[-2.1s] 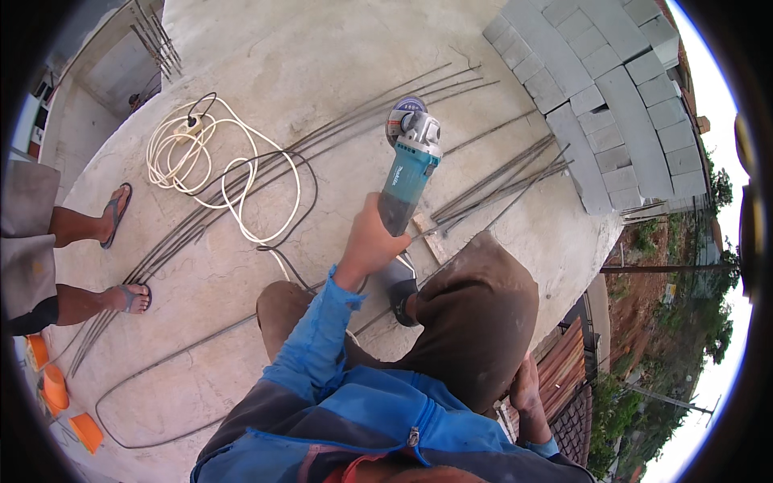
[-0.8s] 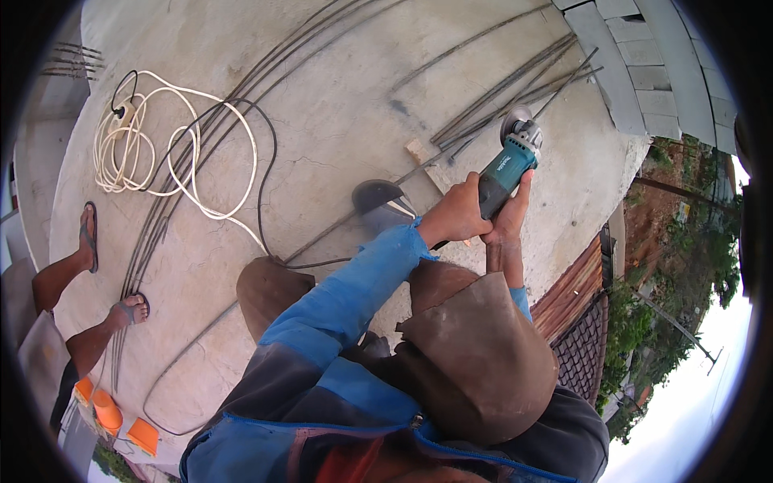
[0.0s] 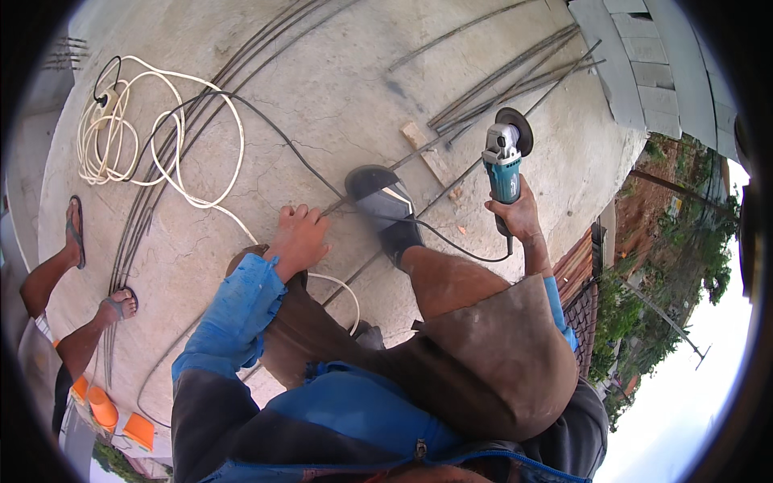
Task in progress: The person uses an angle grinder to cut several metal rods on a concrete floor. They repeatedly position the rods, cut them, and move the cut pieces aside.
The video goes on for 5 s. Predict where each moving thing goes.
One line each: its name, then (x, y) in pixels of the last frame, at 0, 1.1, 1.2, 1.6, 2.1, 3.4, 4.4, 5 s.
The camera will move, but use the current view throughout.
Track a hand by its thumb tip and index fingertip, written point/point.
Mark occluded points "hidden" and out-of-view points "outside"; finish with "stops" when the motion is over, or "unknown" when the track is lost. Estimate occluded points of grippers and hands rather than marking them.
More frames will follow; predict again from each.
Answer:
teal angle grinder: (504, 163) (467, 153) (466, 153) (463, 155) (464, 153) stops
left hand: (333, 249)/(327, 223) (347, 202)/(333, 197) (347, 202)/(333, 197) (347, 201)/(334, 196) (348, 201)/(335, 195) stops
right hand: (488, 202)/(501, 181) (461, 189)/(476, 168) stops

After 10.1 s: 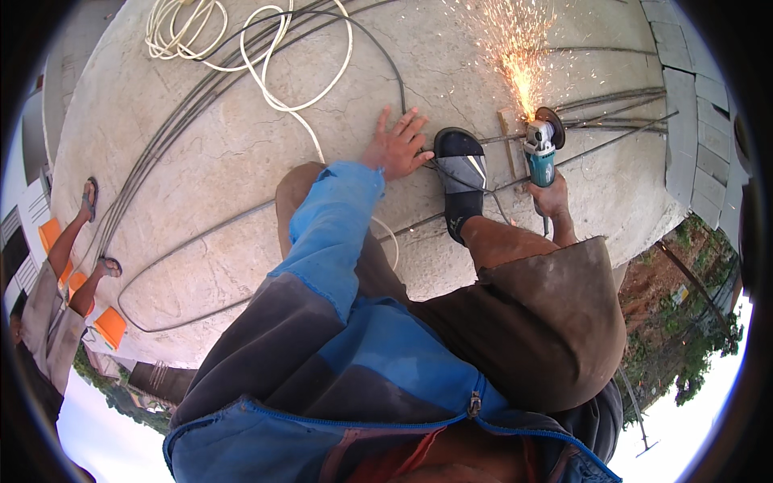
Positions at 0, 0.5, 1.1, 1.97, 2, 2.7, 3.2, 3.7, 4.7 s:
teal angle grinder: (541, 151) (558, 162) (553, 195) (564, 227) (562, 220) (535, 184) stops
left hand: (430, 155)/(419, 140) (428, 155)/(416, 141) (425, 145)/(415, 135) (567, 67)/(577, 50) (568, 59)/(581, 39) (403, 139)/(399, 126) (405, 141)/(400, 126) (407, 140)/(402, 126) (413, 139)/(406, 126)
right hand: (528, 184)/(539, 172) (535, 188)/(548, 180) (530, 216)/(542, 212) (532, 234)/(544, 233) (531, 234)/(543, 232) (524, 217)/(538, 203) stops

